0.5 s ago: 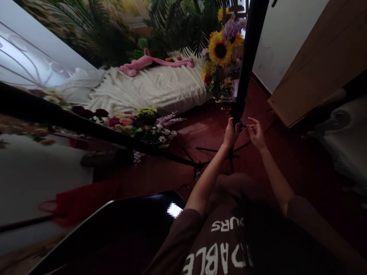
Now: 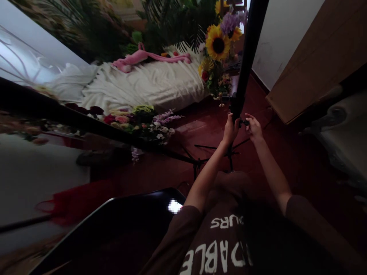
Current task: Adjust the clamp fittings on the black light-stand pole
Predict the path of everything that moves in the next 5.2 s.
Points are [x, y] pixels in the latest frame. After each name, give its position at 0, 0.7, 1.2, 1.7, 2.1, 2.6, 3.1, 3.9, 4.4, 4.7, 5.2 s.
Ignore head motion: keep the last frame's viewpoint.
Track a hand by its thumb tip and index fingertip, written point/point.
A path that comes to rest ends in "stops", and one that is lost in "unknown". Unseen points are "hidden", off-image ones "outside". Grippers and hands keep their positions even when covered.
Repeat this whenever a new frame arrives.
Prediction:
black light-stand pole: [92, 127] [92, 127] [58, 95] [69, 92] [69, 91] [57, 92] [41, 95] [90, 123] [92, 131] [108, 127] [99, 128]
left hand: [238, 118]/[236, 114] [183, 137]/[176, 136] [125, 142]/[143, 135] [141, 142]/[146, 137] [142, 141]/[147, 136] [143, 140]/[146, 135] stops
right hand: [246, 119]/[245, 115] [221, 133]/[225, 132] [165, 134]/[161, 133] [159, 137]/[158, 142] [157, 138]/[158, 141] [155, 147]/[151, 139] [64, 127]/[63, 96] [111, 140]/[108, 121] [126, 145]/[118, 122] [149, 149]/[147, 134] [155, 134]/[157, 135]

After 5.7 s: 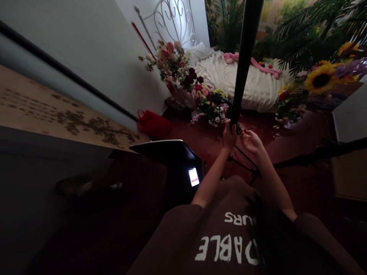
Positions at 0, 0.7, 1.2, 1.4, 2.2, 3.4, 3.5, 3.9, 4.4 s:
black light-stand pole: [328, 151] [328, 151] [330, 151] [331, 151] [330, 151] outside outside outside [366, 136]
left hand: [233, 125]/[232, 119] [278, 154]/[278, 150] [312, 159]/[311, 157] [311, 159]/[309, 156] [310, 161]/[310, 158] [307, 160]/[308, 156] stops
right hand: [244, 131]/[243, 130] [313, 168]/[310, 166] [319, 166]/[314, 166] [316, 163]/[310, 164] [312, 167]/[312, 169] [353, 141]/[353, 136] [352, 147]/[352, 140] [319, 173]/[319, 167] [319, 166]/[319, 164]

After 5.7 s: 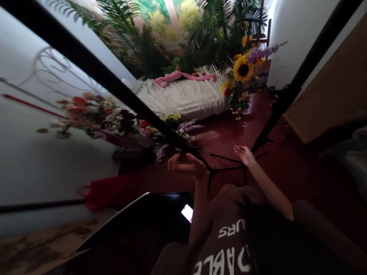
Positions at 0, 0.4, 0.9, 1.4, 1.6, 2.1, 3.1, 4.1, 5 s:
black light-stand pole: [166, 130] [174, 134] [176, 133] [176, 134] [175, 135] [174, 133] [165, 117] [163, 117] [158, 120]
left hand: [186, 156]/[178, 156] [186, 149]/[186, 145] [189, 148]/[186, 143] stops
right hand: [241, 149]/[240, 146] [214, 151]/[211, 154] [197, 143]/[198, 151] [195, 151]/[198, 147] [193, 151]/[190, 145] [178, 147]/[181, 143] [180, 141]/[178, 135] unknown

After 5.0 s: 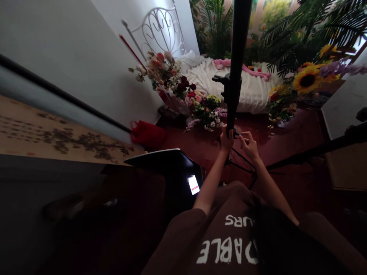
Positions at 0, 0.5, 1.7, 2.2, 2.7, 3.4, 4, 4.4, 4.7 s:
black light-stand pole: [356, 134] [356, 134] [359, 132] [354, 130] [355, 131] [352, 131] [346, 132] [358, 133] [356, 132]
left hand: [231, 129]/[230, 125] [231, 130]/[230, 125] [300, 155]/[300, 150] [305, 156]/[303, 155] stops
right hand: [239, 137]/[240, 136] [241, 138]/[239, 144] [314, 170]/[308, 170] [319, 160]/[301, 166] [312, 161]/[306, 163] [308, 164]/[304, 169] [315, 166]/[312, 162] [349, 145]/[357, 132] [347, 135]/[339, 128]

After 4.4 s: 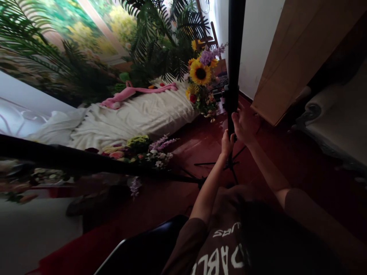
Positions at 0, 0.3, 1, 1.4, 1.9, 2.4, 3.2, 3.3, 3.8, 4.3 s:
black light-stand pole: [232, 101] [233, 100] [231, 117] [232, 120] [231, 121] stops
black light-stand pole: [86, 162] [86, 162] [86, 162] [86, 162] [86, 162] [86, 162] [86, 162] [86, 162] [86, 162] [75, 161]
left hand: [233, 134]/[232, 131] [233, 134]/[232, 130] [234, 135]/[232, 129] [234, 135]/[232, 130] [234, 134]/[231, 131] [234, 134]/[231, 131] [234, 134]/[231, 132] [234, 134]/[231, 132] [209, 156]/[212, 155] [148, 178]/[149, 171]
right hand: [233, 114]/[233, 99] [228, 107]/[226, 102] [226, 125]/[229, 120] [226, 129]/[229, 124] [242, 148]/[243, 136] [240, 137]/[240, 129] [239, 128]/[241, 140] [239, 127]/[242, 140] [232, 138]/[229, 143] [188, 164]/[190, 166]

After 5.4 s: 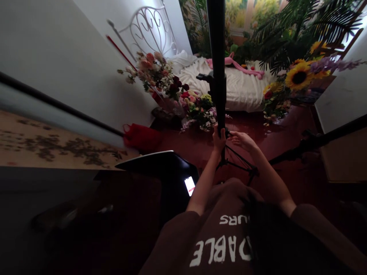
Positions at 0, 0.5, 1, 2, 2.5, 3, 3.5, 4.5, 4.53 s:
black light-stand pole: [219, 92] [219, 91] [219, 91] [221, 113] [220, 113] [221, 114] [220, 114] [222, 118] [222, 117]
left hand: [223, 129]/[221, 125] [223, 128]/[221, 125] [223, 128]/[222, 124] [223, 130]/[222, 123] [222, 128]/[221, 125] [222, 128]/[221, 125] [222, 129]/[219, 126] [226, 144]/[220, 138] [226, 145]/[220, 139]
right hand: [229, 130]/[231, 135] [235, 132]/[232, 125] [209, 110]/[218, 82] [215, 123]/[221, 106] [231, 131]/[233, 124] [228, 139]/[229, 130] [230, 136]/[230, 144] [247, 154]/[246, 161] [251, 155]/[250, 161]

